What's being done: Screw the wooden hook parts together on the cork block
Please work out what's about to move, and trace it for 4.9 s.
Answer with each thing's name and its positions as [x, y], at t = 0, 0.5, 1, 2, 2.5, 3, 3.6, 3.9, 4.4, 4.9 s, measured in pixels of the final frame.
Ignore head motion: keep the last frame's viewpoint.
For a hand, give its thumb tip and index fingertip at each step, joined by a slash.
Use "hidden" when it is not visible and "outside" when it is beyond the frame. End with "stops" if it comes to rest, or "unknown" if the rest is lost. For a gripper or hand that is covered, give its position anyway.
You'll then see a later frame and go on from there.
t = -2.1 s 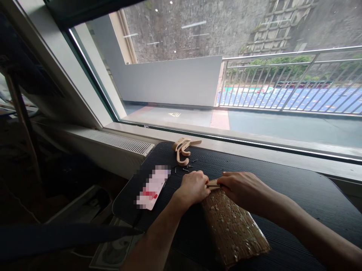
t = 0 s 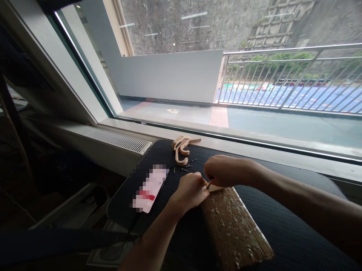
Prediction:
black-handled screwdriver: [209, 184] [210, 181] [213, 182] [216, 178] [214, 181] [216, 179] [216, 179] [220, 177] [216, 179] [215, 178]
right hand: [216, 179]/[217, 183] [219, 181]/[210, 177] [222, 179]/[219, 184] [219, 179]/[216, 178] [215, 175]/[220, 179] [221, 177]/[221, 180] [221, 177]/[221, 180] [227, 180]/[218, 177] [220, 178]/[222, 178] [218, 176]/[222, 179]

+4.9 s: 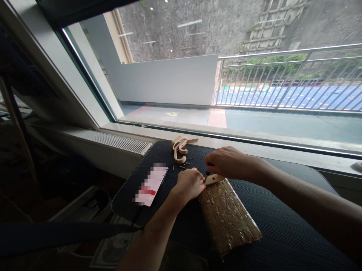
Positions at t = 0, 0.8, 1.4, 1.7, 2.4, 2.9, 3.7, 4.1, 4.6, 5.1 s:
right hand: [210, 167]/[214, 170] [210, 169]/[215, 170] [211, 168]/[215, 170] [217, 171]/[213, 171] [215, 170]/[212, 169] [210, 171]/[215, 172] [210, 171]/[214, 173] [216, 172]/[214, 175] [212, 172]/[212, 170] [212, 172]/[214, 175]

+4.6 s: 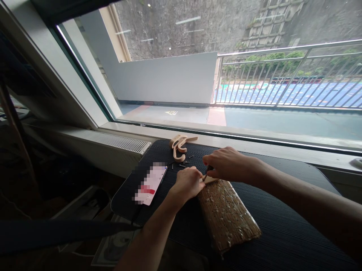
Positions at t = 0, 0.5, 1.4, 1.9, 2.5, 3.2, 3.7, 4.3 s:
black-handled screwdriver: [208, 169] [206, 174] [208, 169] [206, 170] [205, 169] [200, 170] [203, 170] [206, 169]
wooden hook: [209, 180] [209, 180] [205, 178] [198, 177] [197, 177] [202, 177] [207, 178] [208, 179]
cork block: [227, 212] [227, 211] [226, 208] [214, 189] [213, 187] [216, 196] [226, 209] [227, 211]
left hand: [204, 183]/[201, 183] [203, 183]/[201, 183] [203, 184]/[202, 176] [198, 186]/[194, 166] [197, 182]/[192, 168] [201, 181]/[199, 178] [204, 182]/[200, 184] [204, 182]/[200, 184]
right hand: [211, 170]/[211, 168] [211, 170]/[213, 173] [215, 167]/[218, 172] [217, 170]/[216, 176] [213, 169]/[213, 173] [204, 163]/[208, 168] [209, 167]/[207, 171] [210, 168]/[204, 167]

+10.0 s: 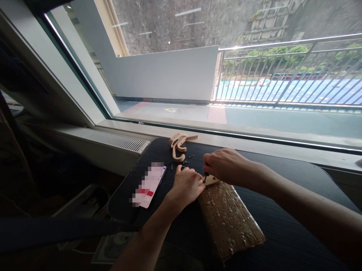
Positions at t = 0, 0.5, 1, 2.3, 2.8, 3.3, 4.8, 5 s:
black-handled screwdriver: [206, 173] [207, 170] [206, 173] [206, 172] [209, 167] [206, 174] [207, 170] [207, 164]
right hand: [206, 166]/[211, 168] [213, 169]/[212, 171] [206, 167]/[214, 168] [209, 169]/[211, 171] [209, 167]/[212, 166] [206, 167]/[212, 168] [205, 168]/[210, 168] [203, 161]/[209, 163]

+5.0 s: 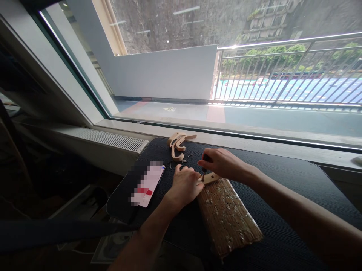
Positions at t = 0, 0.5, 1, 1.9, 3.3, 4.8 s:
black-handled screwdriver: [206, 163] [268, 235] [255, 173] [276, 222] [242, 216] hidden
wooden hook: [209, 178] [209, 193] [217, 214] [243, 227] [228, 218] [229, 217]
cork block: [227, 213] [242, 217] [228, 196] [228, 201] [223, 193] [222, 192]
left hand: [203, 183]/[200, 182] [192, 190]/[199, 192] [195, 199]/[200, 179] [219, 229]/[221, 216] [221, 228]/[220, 208] [220, 222]/[219, 208]
right hand: [202, 160]/[208, 162] [280, 234]/[271, 226] [261, 173]/[257, 173] [283, 218]/[276, 217] [252, 218]/[249, 225] unknown

